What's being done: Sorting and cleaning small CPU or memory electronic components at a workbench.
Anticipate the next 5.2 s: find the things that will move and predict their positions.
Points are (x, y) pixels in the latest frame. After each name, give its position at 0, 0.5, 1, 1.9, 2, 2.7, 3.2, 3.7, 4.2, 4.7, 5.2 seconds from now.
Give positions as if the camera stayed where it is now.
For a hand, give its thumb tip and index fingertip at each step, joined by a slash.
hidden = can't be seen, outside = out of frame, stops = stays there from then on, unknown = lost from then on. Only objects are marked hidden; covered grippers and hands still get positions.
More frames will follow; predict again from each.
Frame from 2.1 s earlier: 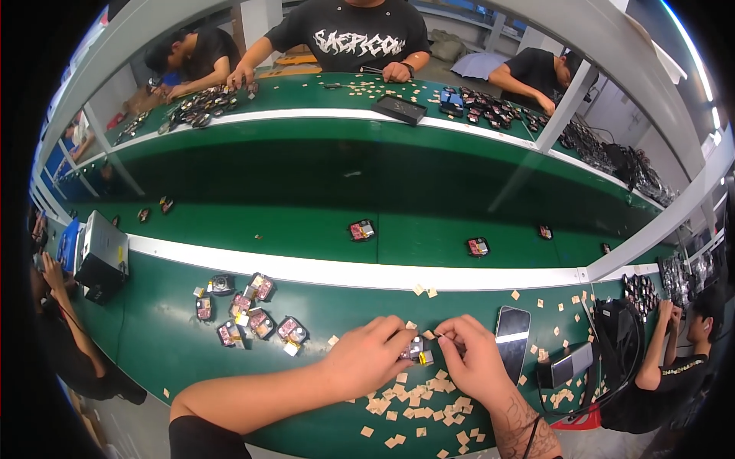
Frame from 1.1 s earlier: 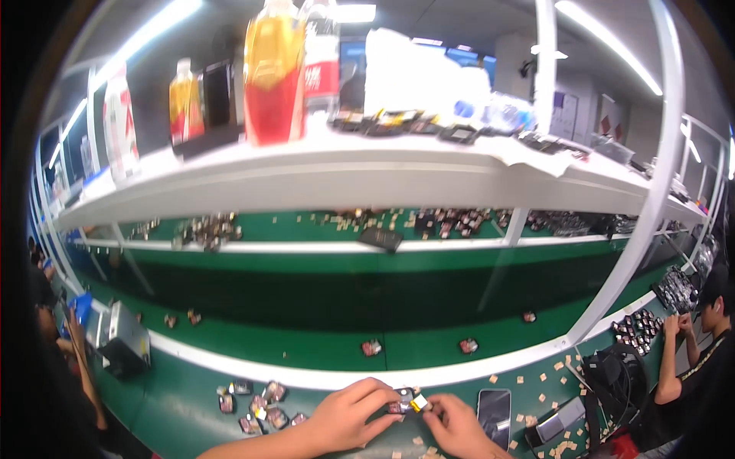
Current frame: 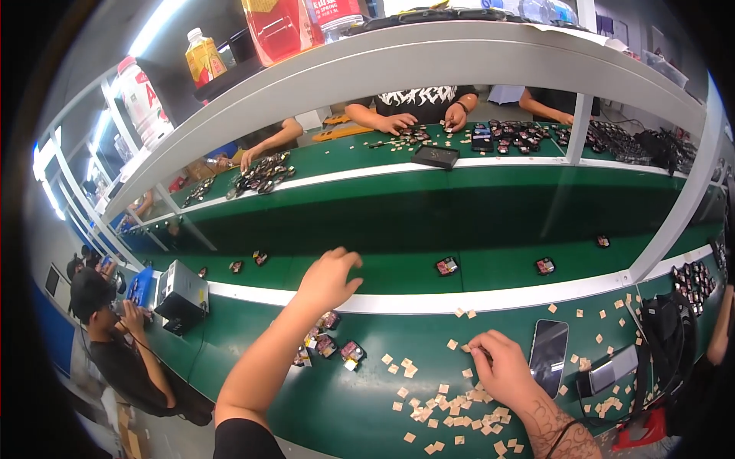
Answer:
small black module with red circuit board: (353, 352) (353, 352) (353, 352) (353, 352) (353, 352) (438, 365) (436, 362) (436, 366) (435, 361) (438, 363) (426, 360)
metal tweezers: (481, 349) (481, 355) (478, 352) hidden hidden hidden hidden hidden (473, 374) (464, 375) (472, 375)
left hand: (360, 277)/(360, 264) (368, 281)/(366, 278) (371, 277)/(375, 270) (366, 265)/(362, 251) (355, 329)/(356, 301) (429, 383)/(451, 354) (432, 383)/(451, 350) (434, 382)/(446, 356) (430, 385)/(442, 374) (431, 387)/(444, 373) (437, 386)/(443, 369)
right hand: (476, 350)/(473, 349) (469, 354)/(472, 356) (465, 356)/(467, 356) (479, 349)/(480, 348) (470, 350)/(473, 351) (458, 376)/(447, 364) (468, 386)/(456, 369) (461, 383)/(455, 367) (464, 377)/(455, 364) (461, 381)/(453, 363) (456, 379)/(455, 364)

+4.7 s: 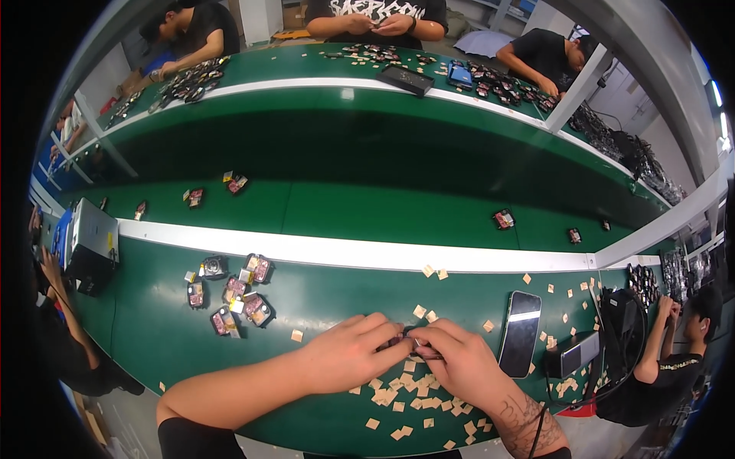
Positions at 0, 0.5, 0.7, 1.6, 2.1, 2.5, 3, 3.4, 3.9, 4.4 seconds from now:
small black module with red circuit board: (410, 345) (398, 348) (393, 351) (422, 312) (350, 195) stops
small black module with red circuit board: (237, 184) (237, 184) (237, 184) (237, 184) (265, 181) (279, 188) (382, 334) (392, 340) (385, 335) (388, 334)
metal tweezers: (426, 348) (436, 348) (437, 347) (439, 332) (427, 329) (418, 327) (405, 323) hidden hidden hidden
left hand: (385, 360)/(402, 345) (394, 360)/(403, 342) (394, 359)/(403, 340) (395, 291)/(400, 279) (276, 190)/(272, 161) (287, 195)/(285, 180) (373, 332)/(384, 296) (391, 357)/(408, 306) (385, 361)/(402, 323) (392, 360)/(404, 326)
right hand: (421, 354)/(413, 333) (416, 351)/(415, 334) (416, 350)/(415, 336) (424, 332)/(431, 317) (420, 329)/(419, 328) (413, 332)/(413, 331) (408, 333)/(405, 326) (415, 358)/(411, 349) (419, 371)/(413, 364) (425, 359)/(411, 346)

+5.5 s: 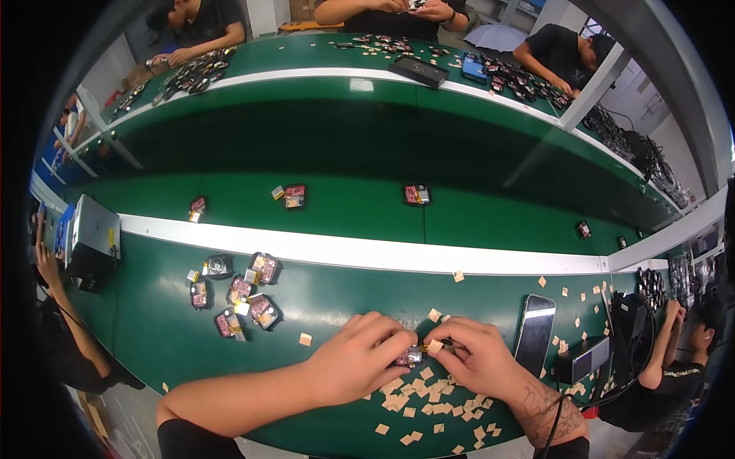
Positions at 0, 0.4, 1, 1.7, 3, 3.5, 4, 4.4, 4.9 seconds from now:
small black module with red circuit board: (408, 356) (410, 353) (401, 350) (406, 357) (457, 247) (488, 212) stops
small black module with red circuit board: (294, 196) (294, 196) (294, 196) (294, 196) (294, 196) (386, 202) (406, 225) (430, 286) (409, 342)
metal tweezers: (451, 345) (443, 348) (427, 349) (445, 353) hidden hidden hidden (444, 310) (443, 323)
left hand: (405, 373)/(414, 342) (405, 373)/(412, 351) (396, 371)/(407, 358) (407, 372)/(409, 350) (419, 242)/(416, 233) (368, 219)/(380, 189) (395, 237)/(398, 209) (418, 295)/(417, 265) (388, 366)/(410, 317)
right hand: (435, 352)/(430, 342) (437, 352)/(427, 344) (433, 360)/(420, 344) (423, 362)/(422, 344) (445, 323)/(453, 296) (418, 337)/(425, 334) (435, 335)/(422, 320) (452, 320)/(447, 306) (442, 361)/(437, 350)

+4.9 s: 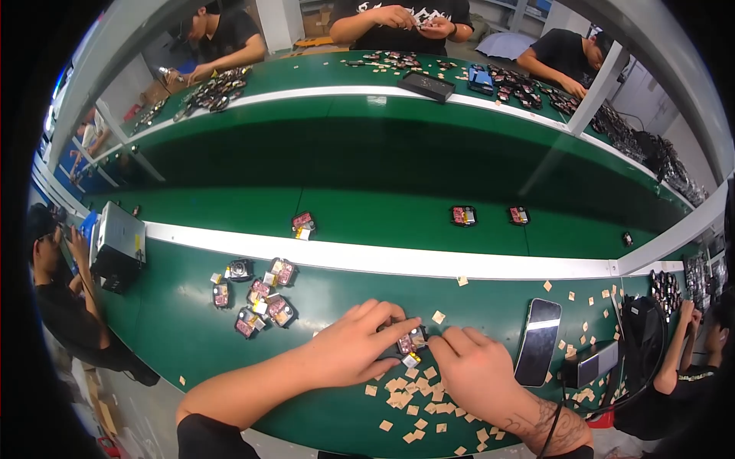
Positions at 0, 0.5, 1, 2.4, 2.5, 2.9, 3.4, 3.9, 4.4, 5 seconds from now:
small black module with red circuit board: (411, 341) (406, 340) (402, 347) (403, 347) (406, 349) (444, 330) (478, 285) (481, 233) stops
small black module with red circuit board: (303, 224) (303, 224) (303, 224) (303, 224) (303, 224) (303, 224) (303, 224) (402, 238) (442, 335) (398, 338)
metal tweezers: (447, 326) (446, 338) (444, 345) (438, 346) (438, 347) (459, 320) (484, 283) hidden hidden (440, 339)
left hand: (394, 366)/(416, 320) (402, 357)/(418, 324) (406, 363)/(415, 340) (402, 364)/(409, 344) (403, 363)/(411, 344) (428, 327)/(433, 314) (447, 281)/(446, 269) (395, 254)/(406, 223) (413, 338)/(433, 300) (417, 354)/(434, 319)
right hand: (446, 363)/(442, 352) (445, 343)/(445, 334) (433, 351)/(428, 337) (423, 345)/(424, 329) (421, 349)/(421, 333) (439, 327)/(441, 319) (486, 293)/(488, 279) (466, 306)/(456, 305) (459, 322)/(446, 307) (445, 348)/(443, 337)

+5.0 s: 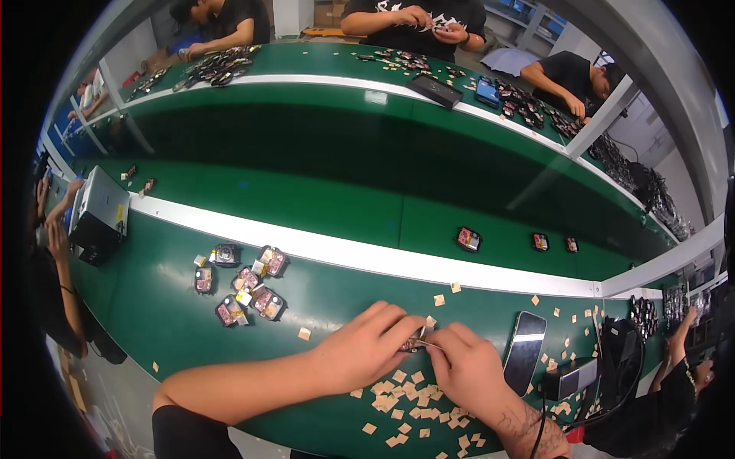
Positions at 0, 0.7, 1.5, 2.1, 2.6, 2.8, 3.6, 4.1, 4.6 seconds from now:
small black module with red circuit board: (413, 342) (407, 341) (402, 342) (410, 345) (405, 344) (408, 342) (427, 340) (349, 188) (394, 198)
small black module with red circuit board: (271, 262) (271, 262) (271, 262) (271, 262) (271, 262) (271, 262) (271, 262) (271, 262) (322, 299)
metal tweezers: (427, 344) (444, 342) (432, 343) (441, 349) (431, 344) (435, 338) hidden hidden hidden
left hand: (405, 357)/(425, 323) (401, 360)/(412, 344) (399, 362)/(405, 343) (404, 359)/(413, 340) (402, 358)/(411, 332) (403, 357)/(409, 331) (401, 346)/(405, 326) (342, 192)/(338, 175) (319, 298)/(347, 287)
right hand: (432, 353)/(431, 342) (425, 348)/(426, 334) (422, 351)/(419, 333) (422, 351)/(419, 335) (415, 339)/(416, 331) (419, 338)/(416, 329) (424, 340)/(425, 326) (456, 317)/(452, 310) (454, 317)/(456, 323)

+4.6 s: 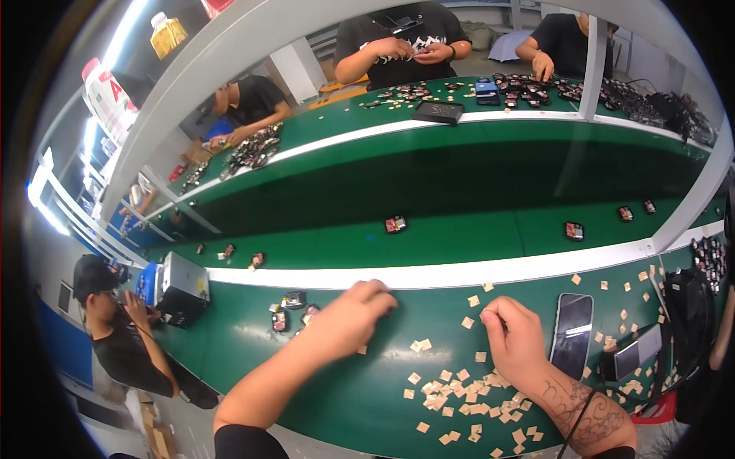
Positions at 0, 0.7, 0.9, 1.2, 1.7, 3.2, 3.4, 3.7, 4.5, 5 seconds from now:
small black module with red circuit board: (369, 319) (444, 349) (444, 352) (449, 354) (445, 354) (444, 355) (447, 355) (448, 357) (445, 351) (440, 357)
metal tweezers: hidden (462, 360) (463, 364) (466, 361) (470, 358) (489, 352) (484, 355) (479, 358) (479, 357) (479, 351)
left hand: (370, 320)/(391, 307) (439, 374)/(448, 332) (447, 378)/(457, 332) (447, 377)/(460, 341) (446, 374)/(453, 342) (437, 376)/(451, 364) (433, 377)/(449, 364) (434, 376)/(446, 363) (436, 374)/(451, 357) (443, 370)/(444, 346)
right hand: (483, 314)/(487, 318) (472, 365)/(464, 354) (474, 374)/(467, 362) (484, 378)/(472, 367) (479, 365)/(476, 355) (473, 360)/(463, 348) (472, 362)/(462, 349) (464, 363)/(457, 350) (462, 362)/(459, 349) (456, 357)/(455, 345)

